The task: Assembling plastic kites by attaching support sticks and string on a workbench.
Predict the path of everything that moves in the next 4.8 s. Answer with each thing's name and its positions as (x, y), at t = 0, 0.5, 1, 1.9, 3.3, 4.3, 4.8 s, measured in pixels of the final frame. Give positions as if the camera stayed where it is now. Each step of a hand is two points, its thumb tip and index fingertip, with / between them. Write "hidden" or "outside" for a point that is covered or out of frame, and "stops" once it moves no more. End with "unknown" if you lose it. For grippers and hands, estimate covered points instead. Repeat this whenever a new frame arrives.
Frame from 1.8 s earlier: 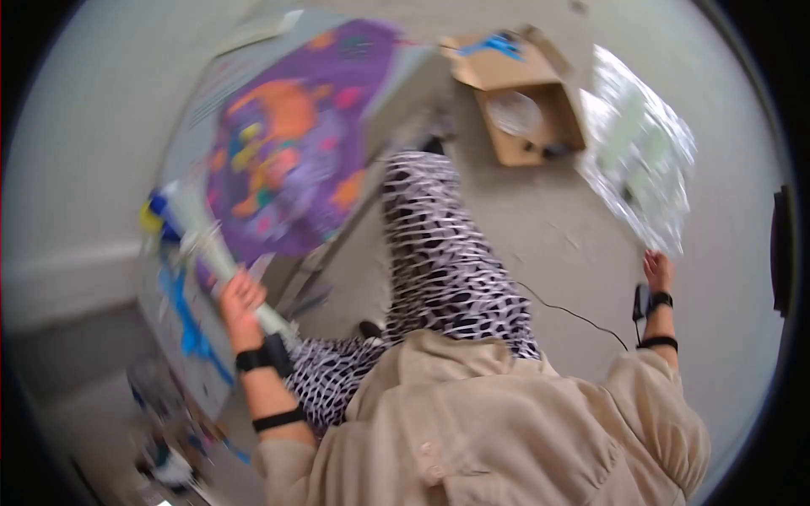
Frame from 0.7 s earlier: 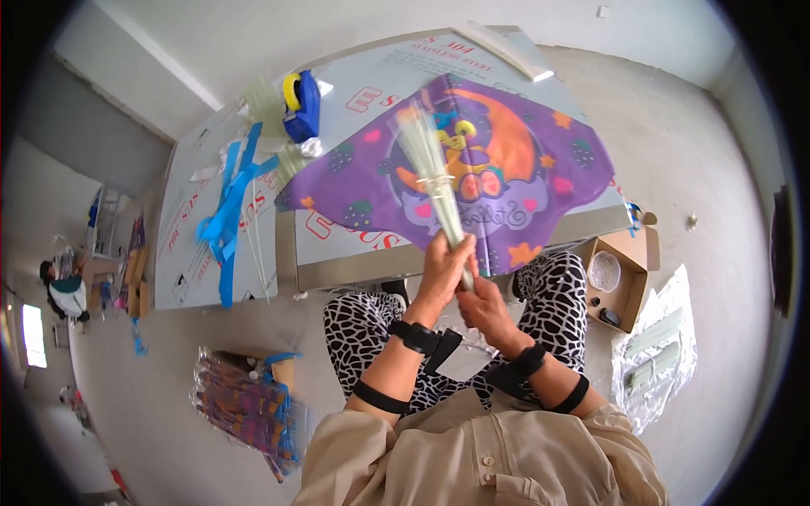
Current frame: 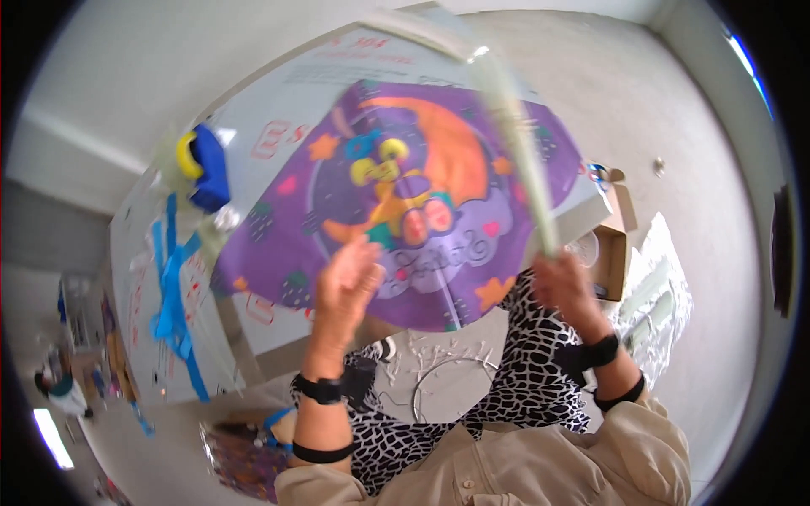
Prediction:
purple printed kite sheet: (405, 202) (405, 202) (405, 202) (409, 209) (432, 198) (407, 193) (411, 191)
bundle of pale sticks with connectors: (520, 145) (355, 203) (452, 196) (484, 214) (514, 208) (596, 216) (595, 217)
left hand: (382, 266)/(364, 237) (388, 241)/(386, 269) (460, 279)/(455, 270) (238, 258)/(222, 242) (405, 243)/(395, 243) (351, 229)/(333, 226) (353, 242)/(345, 231)
right hand: (544, 255)/(543, 268) (535, 196)/(534, 198) (434, 259)/(425, 260) (474, 234)/(466, 252) (503, 228)/(492, 236) (582, 223)/(572, 226) (578, 224)/(570, 228)

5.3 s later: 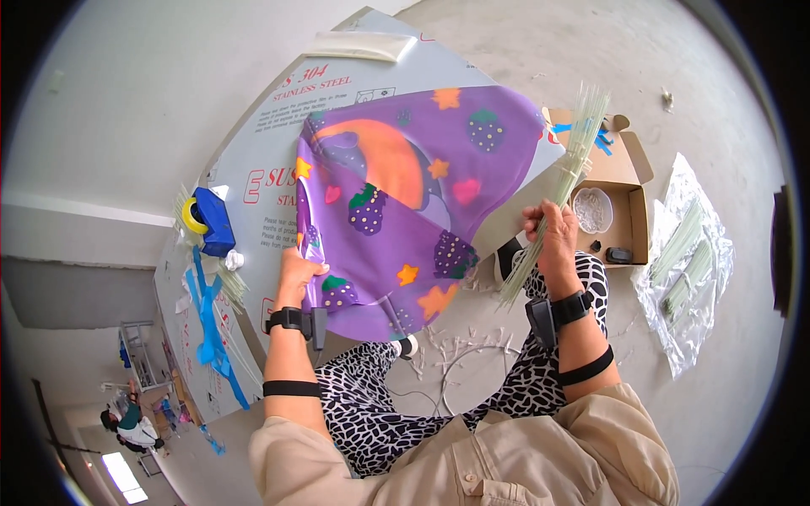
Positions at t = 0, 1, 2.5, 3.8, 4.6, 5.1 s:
purple printed kite sheet: (402, 202) (365, 221) (374, 212) (372, 215) (335, 244) (282, 274)
bundle of pale sticks with connectors: (566, 190) (520, 158) (464, 117) (419, 137) stops
left hand: (326, 265)/(318, 244) (244, 217)/(252, 210) (251, 221)/(255, 214) (308, 241)/(292, 234) (258, 247)/(246, 241) (220, 289)/(206, 289)
right hand: (548, 200)/(541, 204) (522, 181)/(523, 195) (487, 141)/(502, 118) (463, 211)/(474, 188) (427, 276)/(434, 259) (321, 174)/(268, 150)

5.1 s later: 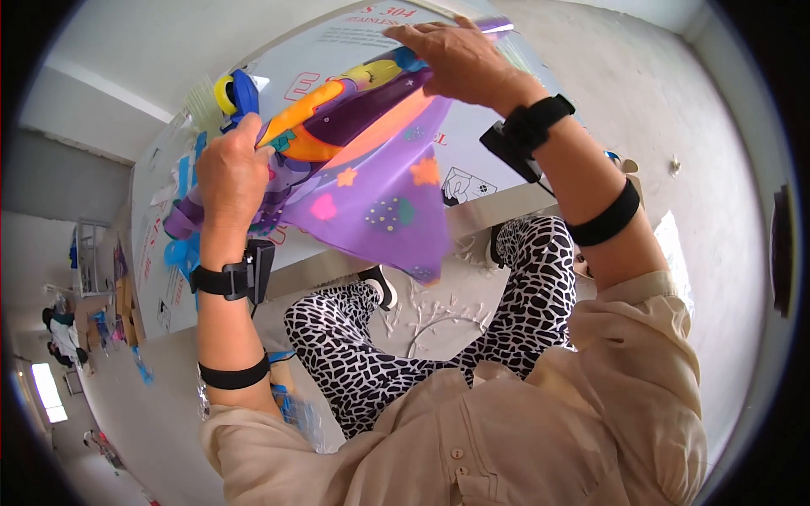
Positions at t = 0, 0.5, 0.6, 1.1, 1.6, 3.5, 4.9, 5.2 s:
purple printed kite sheet: (354, 152) (338, 178) (351, 175) (403, 177) (396, 175) (386, 157) (390, 158) (399, 152)
left hand: (266, 149)/(254, 140) (183, 120)/(189, 91) (248, 85)/(259, 76) (359, 108)/(372, 99) (331, 173)/(328, 150) (293, 246)/(282, 251) (284, 251)/(281, 252) (280, 253)/(274, 257)
right hand: (433, 79)/(401, 34) (466, 173)/(453, 143) (467, 172)/(454, 150) (475, 172)/(479, 163) (474, 144)/(482, 137) (485, 101)/(500, 104) (521, 138)/(532, 134) (527, 144)/(540, 134)

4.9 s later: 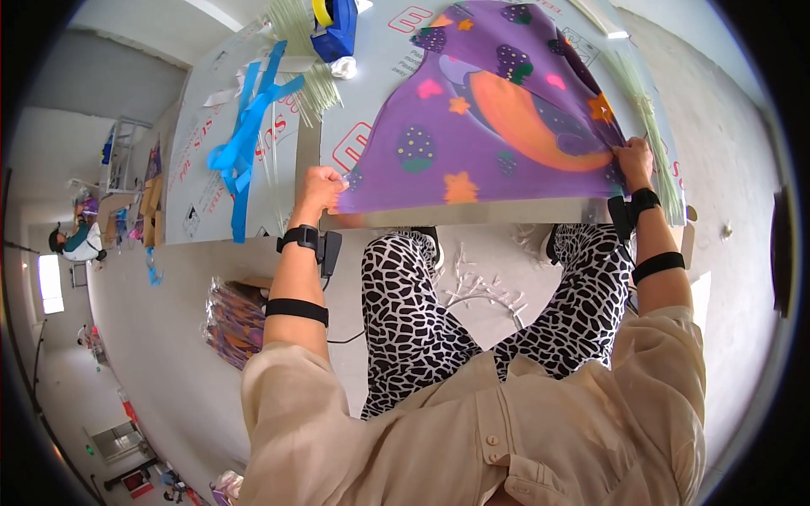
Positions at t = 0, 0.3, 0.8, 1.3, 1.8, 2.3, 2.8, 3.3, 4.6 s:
blue tape dispenser with yellow roll: (334, 25) (334, 25) (334, 25) (334, 25) (335, 20) (338, 20) (329, 15) (293, 33) (267, 150)
left hand: (346, 184)/(342, 184) (340, 185)/(332, 188) (333, 255)/(334, 256) (318, 79)/(279, 69) (340, 41)/(319, 45) (343, 42)/(300, 40) (332, 28)/(308, 32) (278, 45)/(267, 50) (288, 180)/(259, 188)
right hand: (615, 147)/(625, 148) (619, 155)/(632, 151) (641, 206)/(649, 200) (531, 227)/(526, 223) (547, 214)/(540, 204) (545, 208)/(540, 199) (545, 204)/(541, 197) (544, 199)/(538, 192) (542, 193)/(537, 184)

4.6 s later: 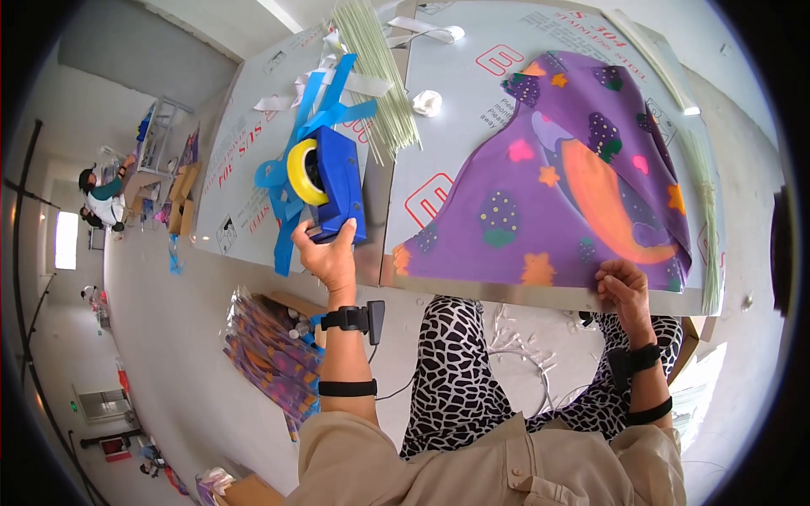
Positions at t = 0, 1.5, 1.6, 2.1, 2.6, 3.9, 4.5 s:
purple printed kite sheet: (563, 183) (563, 183) (563, 183) (580, 185) (575, 187) (581, 205) (581, 205)
left hand: (350, 221)/(314, 222) (442, 341)/(431, 324) (456, 336)/(448, 314) (493, 284)/(484, 241) (494, 289)/(483, 245) (479, 313)/(474, 290) (506, 287)/(508, 259)
right hand: (606, 278)/(604, 267) (661, 337)/(657, 335) (680, 309)/(676, 310) (672, 215)/(686, 210) (664, 218)/(674, 213) (699, 224)/(696, 222) (575, 265)/(570, 255)

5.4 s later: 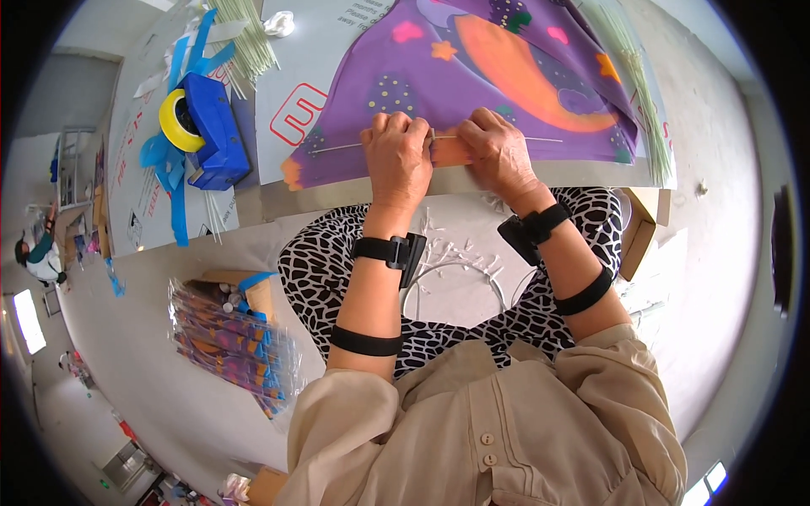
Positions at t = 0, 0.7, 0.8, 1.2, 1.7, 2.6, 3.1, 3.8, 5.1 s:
single thin white stick with connector: (437, 138) (436, 138) (434, 138) (435, 139) (438, 136) (441, 136) (435, 138) (435, 136) (408, 150)
left hand: (423, 138)/(426, 138) (426, 140)/(431, 138) (427, 140)/(432, 138) (429, 140)/(434, 139) (426, 139)/(431, 137) (423, 139)/(426, 139) (427, 141)/(432, 139) (424, 141)/(426, 136) (238, 205)/(235, 214)
right hand: (472, 144)/(468, 137) (464, 142)/(462, 137) (460, 142)/(462, 138) (461, 141)/(464, 138) (461, 143)/(461, 136) (454, 142)/(452, 135) (464, 141)/(464, 135) (467, 140)/(465, 133) (395, 248)/(393, 247)

